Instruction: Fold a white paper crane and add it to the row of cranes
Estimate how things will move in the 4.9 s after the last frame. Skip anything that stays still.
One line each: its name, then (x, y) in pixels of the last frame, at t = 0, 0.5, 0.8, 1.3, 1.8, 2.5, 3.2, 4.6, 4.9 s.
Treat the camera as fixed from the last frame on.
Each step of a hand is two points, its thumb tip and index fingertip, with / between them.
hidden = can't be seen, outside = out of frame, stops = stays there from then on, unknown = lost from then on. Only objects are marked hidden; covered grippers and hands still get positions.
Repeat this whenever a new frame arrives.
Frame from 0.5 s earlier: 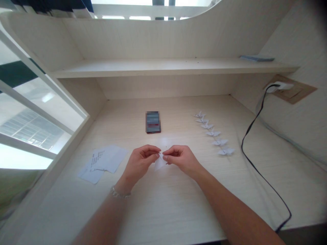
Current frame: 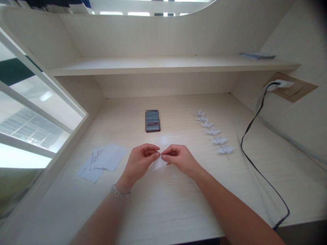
white origami paper: (159, 161) (159, 159) (159, 157) (158, 161) (158, 159) (158, 153) (156, 152) (157, 152) (153, 149)
right hand: (162, 158)/(162, 156) (162, 156)/(162, 155) (162, 156)/(162, 155) (161, 156)/(160, 156) (160, 154)/(161, 155) (162, 152)/(162, 152) (167, 151)/(166, 149) (165, 152)/(167, 159) (169, 148)/(171, 156)

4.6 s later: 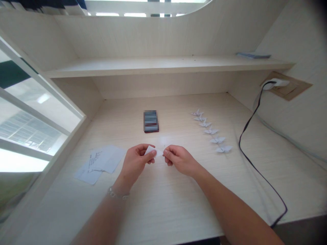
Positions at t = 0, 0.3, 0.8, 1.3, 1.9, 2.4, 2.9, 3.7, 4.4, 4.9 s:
white origami paper: (155, 152) (151, 150) (156, 153) (156, 154) (158, 159) (158, 158) (149, 151) (161, 161) (150, 152) (161, 160)
left hand: (158, 152)/(156, 148) (155, 150)/(154, 147) (158, 152)/(157, 149) (161, 154)/(159, 150) (162, 154)/(161, 157) (160, 153)/(160, 157) (149, 146)/(149, 150) (161, 154)/(161, 160) (149, 146)/(150, 150) (161, 154)/(161, 158)

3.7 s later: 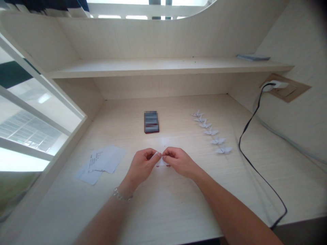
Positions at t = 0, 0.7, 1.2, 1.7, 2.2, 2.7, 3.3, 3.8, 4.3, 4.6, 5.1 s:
white origami paper: (161, 161) (150, 152) (161, 160) (149, 151) (161, 168) (174, 151) (170, 151) (162, 156) (162, 147) (161, 150) (161, 152)
left hand: (162, 155)/(161, 160) (149, 147)/(150, 150) (162, 154)/(161, 159) (151, 146)/(152, 148) (162, 158)/(164, 161) (158, 160)/(160, 162) (162, 156)/(163, 157) (160, 152)/(161, 156) (162, 154)/(164, 158) (163, 156)/(162, 156) (163, 156)/(163, 157)
right hand: (164, 158)/(164, 161) (168, 153)/(168, 155) (164, 156)/(164, 159) (169, 153)/(169, 155) (165, 155)/(165, 158) (176, 146)/(177, 149) (173, 145)/(175, 148) (162, 152)/(167, 158) (164, 150)/(164, 152) (165, 154)/(162, 154) (164, 155)/(161, 154)

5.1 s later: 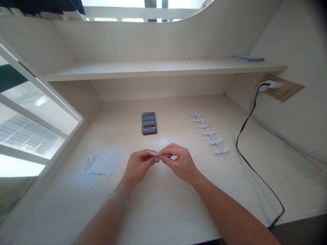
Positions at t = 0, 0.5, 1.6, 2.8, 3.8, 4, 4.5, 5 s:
white origami paper: (158, 154) (155, 150) (152, 158) (157, 153) (164, 152) (162, 156) (164, 161) (164, 161)
left hand: (160, 158)/(160, 159) (158, 154)/(158, 156) (155, 158)/(156, 153) (156, 156)/(159, 153) (157, 156)/(157, 144) (156, 153)/(158, 149) (158, 158)/(159, 153) (158, 158)/(158, 156)
right hand: (161, 156)/(158, 155) (161, 154)/(160, 155) (162, 160)/(158, 157) (161, 155)/(158, 158) (167, 153)/(160, 149) (166, 155)/(160, 151) (163, 159)/(159, 153) (162, 158)/(158, 156)

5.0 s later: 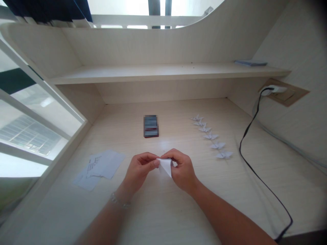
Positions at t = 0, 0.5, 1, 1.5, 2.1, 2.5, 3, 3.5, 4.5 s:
white origami paper: (166, 165) (164, 162) (165, 164) (160, 152) (160, 152) (160, 153) stops
left hand: (160, 162)/(160, 160) (159, 158)/(159, 158) (161, 163)/(161, 161) (156, 155)/(154, 153) (161, 159)/(158, 149) (161, 161)/(159, 151) (160, 161)/(160, 152) (160, 162)/(160, 154) (161, 161)/(162, 154)
right hand: (164, 163)/(160, 160) (164, 159)/(161, 155) (164, 161)/(160, 158) (173, 147)/(166, 146) (164, 155)/(164, 149) (165, 155)/(164, 149) (164, 156)/(163, 150) stops

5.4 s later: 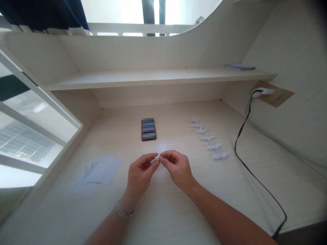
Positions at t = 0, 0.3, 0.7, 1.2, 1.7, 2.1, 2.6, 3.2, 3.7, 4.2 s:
left hand: (158, 162)/(158, 156) (158, 163)/(156, 157) (159, 164)/(155, 156) (162, 165)/(157, 156) (159, 161)/(158, 165) (156, 157)/(158, 161) (164, 168)/(161, 166) (161, 164)/(156, 156) (163, 165)/(157, 158) (163, 166)/(162, 168)
right hand: (161, 159)/(160, 157) (161, 159)/(162, 153) (161, 159)/(161, 157) (163, 155)/(165, 153) (162, 156)/(164, 153) (165, 154)/(166, 151) (164, 154)/(166, 150) (163, 156)/(164, 150) (163, 157)/(165, 150) (162, 160)/(165, 154)

